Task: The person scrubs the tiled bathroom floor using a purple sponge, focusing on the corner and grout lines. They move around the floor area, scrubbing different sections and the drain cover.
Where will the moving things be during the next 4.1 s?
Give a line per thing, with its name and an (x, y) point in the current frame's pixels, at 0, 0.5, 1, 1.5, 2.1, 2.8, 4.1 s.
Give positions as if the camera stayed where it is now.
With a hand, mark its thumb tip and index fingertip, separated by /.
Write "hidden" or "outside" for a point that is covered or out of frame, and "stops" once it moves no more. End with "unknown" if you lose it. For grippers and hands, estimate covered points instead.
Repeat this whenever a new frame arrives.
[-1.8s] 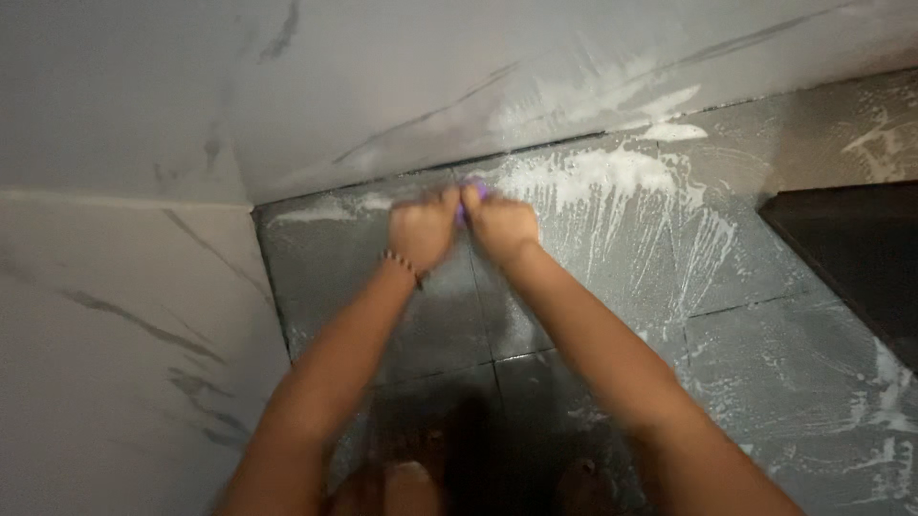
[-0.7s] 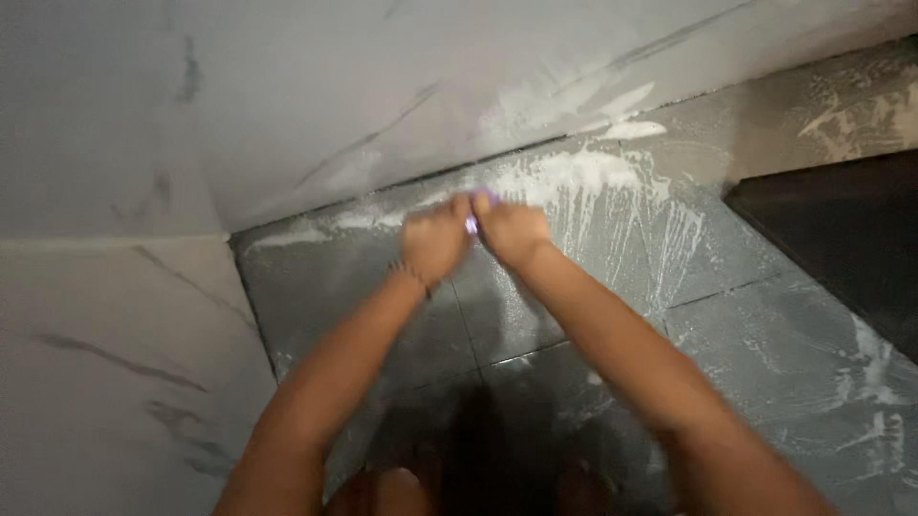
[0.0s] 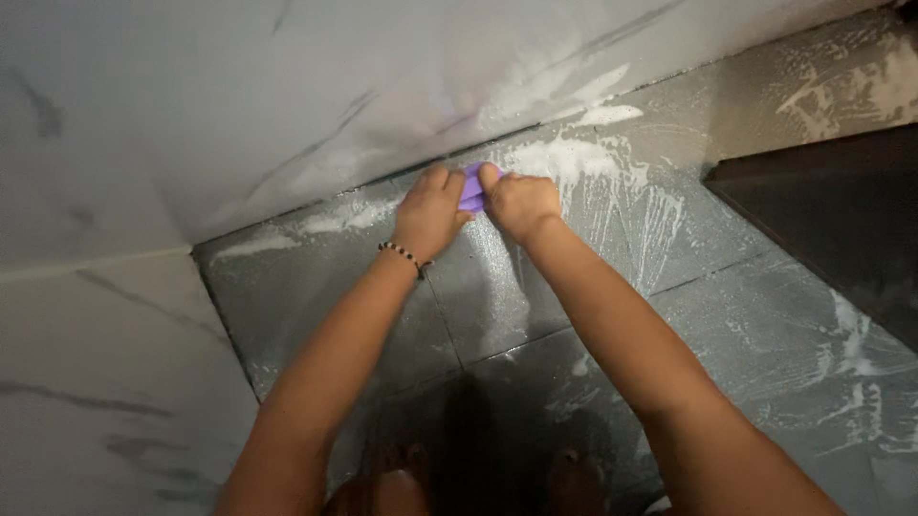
purple scrub brush: (469, 188) (466, 299) (418, 227) (395, 255) (435, 372) (442, 274) (503, 252)
left hand: (471, 226)/(462, 186) (468, 322)/(472, 297) (425, 255)/(410, 236) (393, 281)/(387, 263) (439, 389)/(438, 365) (441, 276)/(435, 277) (501, 276)/(494, 256)
right hand: (496, 195)/(493, 185) (493, 323)/(488, 309) (435, 241)/(435, 226) (419, 267)/(414, 254) (463, 380)/(454, 368) (457, 285)/(453, 274) (515, 250)/(513, 247)

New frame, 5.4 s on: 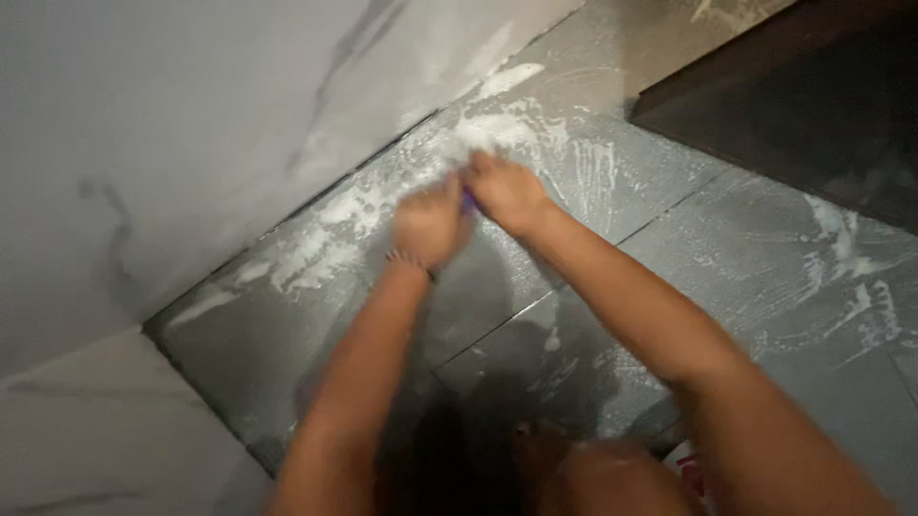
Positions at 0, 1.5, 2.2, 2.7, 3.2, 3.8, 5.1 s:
purple scrub brush: (466, 198) (539, 205) (548, 227) (502, 233) (459, 239) (441, 278) (345, 197)
left hand: (466, 222)/(455, 179) (532, 237)/(541, 201) (545, 226)/(529, 222) (473, 158)/(476, 132) (459, 269)/(455, 256) (436, 308)/(438, 296) (365, 223)/(337, 191)
right hand: (476, 194)/(473, 193) (542, 236)/(544, 203) (551, 260)/(544, 231) (470, 146)/(469, 129) (451, 275)/(451, 246) (446, 312)/(443, 293) (350, 242)/(337, 194)

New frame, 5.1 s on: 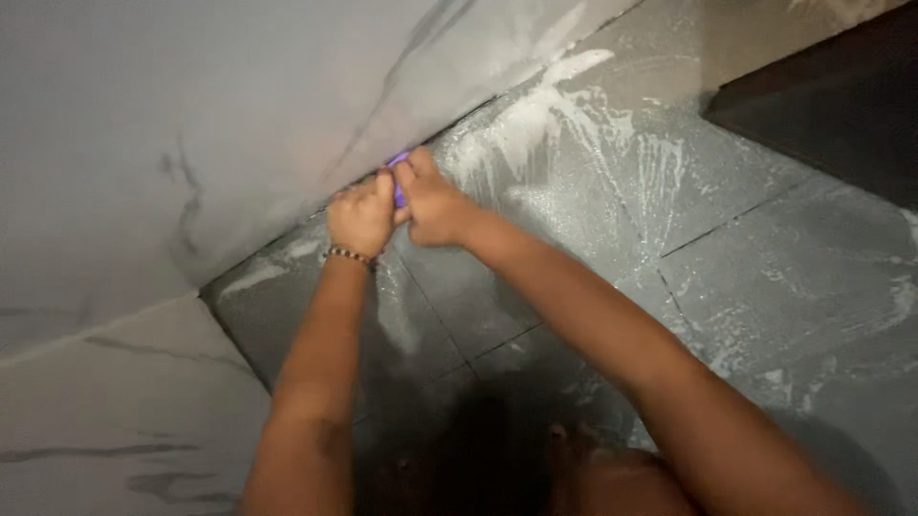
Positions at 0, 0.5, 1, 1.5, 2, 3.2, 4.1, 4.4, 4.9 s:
purple scrub brush: (396, 181) (468, 270) (456, 176) (517, 178) (535, 181) (565, 197) (456, 240) (424, 208) (386, 276)
left hand: (412, 208)/(388, 173) (463, 292)/(457, 292) (447, 193)/(448, 189) (508, 206)/(509, 196) (527, 212)/(524, 184) (560, 226)/(560, 208) (453, 242)/(444, 246) (414, 209)/(416, 201) (379, 292)/(386, 278)
right hand: (398, 227)/(389, 178) (469, 316)/(468, 283) (461, 207)/(453, 169) (509, 222)/(512, 178) (526, 235)/(524, 198) (552, 229)/(556, 202) (456, 241)/(452, 224) (434, 198)/(435, 190) (405, 270)/(402, 266)

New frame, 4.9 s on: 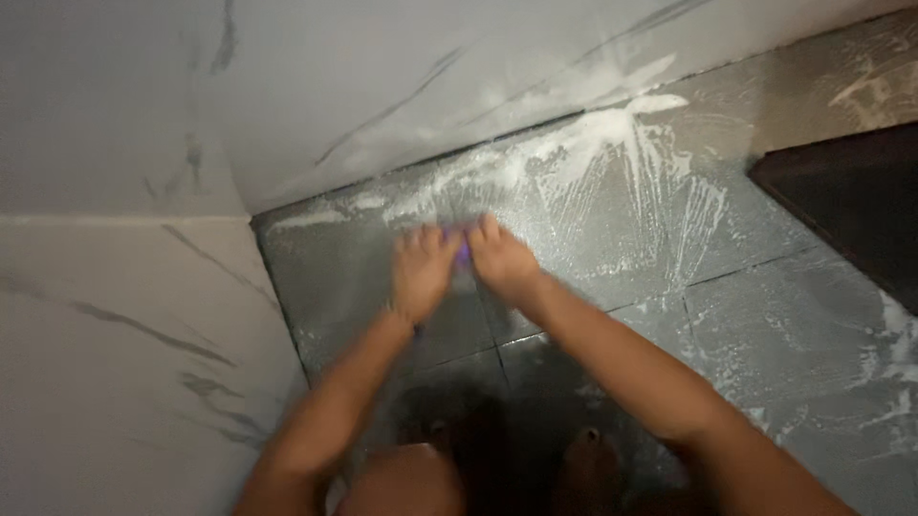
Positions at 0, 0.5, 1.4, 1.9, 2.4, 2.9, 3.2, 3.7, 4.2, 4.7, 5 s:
purple scrub brush: (459, 245) (444, 255) (430, 297) (374, 205) (384, 289) (355, 263) (349, 315) (308, 246) (310, 266) (349, 279) (388, 239)
left hand: (450, 258)/(458, 247) (441, 270)/(442, 249) (433, 330)/(431, 303) (377, 222)/(376, 210) (387, 314)/(383, 289) (368, 283)/(357, 256) (356, 344)/(348, 322) (295, 235)/(302, 245) (304, 284)/(306, 293) (333, 272)/(344, 275) (385, 242)/(387, 242)
right hand: (478, 244)/(475, 240) (463, 264)/(461, 260) (449, 312)/(444, 300) (394, 206)/(387, 193) (403, 300)/(397, 280) (380, 274)/(370, 255) (380, 344)/(356, 315) (342, 276)/(324, 248) (349, 308)/(315, 273) (372, 294)/(340, 272) (413, 263)/(391, 236)

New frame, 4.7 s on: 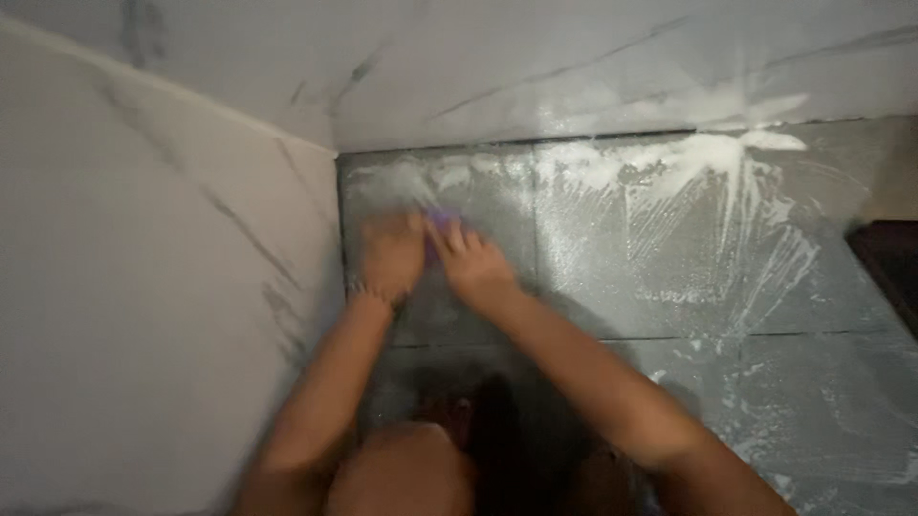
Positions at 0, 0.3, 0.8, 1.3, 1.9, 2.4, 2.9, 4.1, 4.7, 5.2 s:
purple scrub brush: (429, 234) (475, 204) (515, 271) (526, 175) (556, 208) (609, 284) (713, 216) (743, 331) (655, 337) (661, 337)
left hand: (417, 223)/(421, 229) (473, 206)/(470, 207) (505, 281)/(507, 266) (526, 201)/(517, 179) (552, 214)/(542, 205) (607, 285)/(597, 278) (711, 212)/(708, 209) (753, 335)/(747, 326) (645, 338)/(660, 331) (645, 338)/(658, 326)
right hand: (448, 254)/(425, 224) (494, 235)/(480, 202) (541, 315)/(521, 282) (557, 248)/(533, 172) (576, 278)/(563, 208) (642, 364)/(610, 295) (715, 279)/(715, 220) (732, 346)/(734, 338) (658, 350)/(651, 351) (682, 415)/(738, 351)

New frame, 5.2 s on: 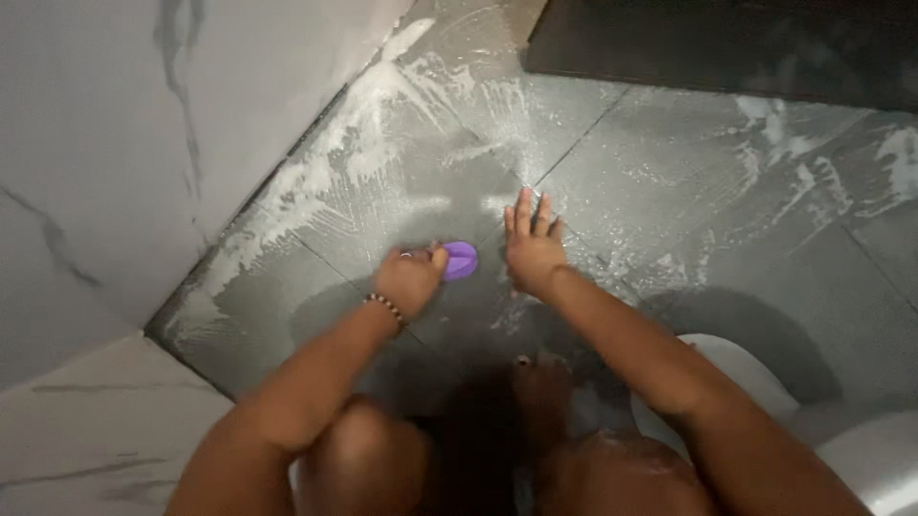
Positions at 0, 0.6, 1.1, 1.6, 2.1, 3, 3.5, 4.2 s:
purple scrub brush: (448, 261) (438, 253) (442, 250) (412, 299) (324, 274) (312, 363) (241, 360) (221, 376)
left hand: (434, 273)/(441, 254) (429, 256)/(433, 237) (436, 270)/(436, 243) (422, 309)/(415, 309) (342, 293)/(320, 266) (325, 382)/(305, 363) (245, 376)/(235, 358) (238, 388)/(227, 386)
right hand: (517, 299)/(513, 218) (509, 295)/(506, 214) (489, 258)/(487, 218) (434, 303)/(432, 304) (354, 280)/(340, 264) (341, 354)/(330, 351) (258, 351)/(255, 346) (240, 377)/(229, 371)

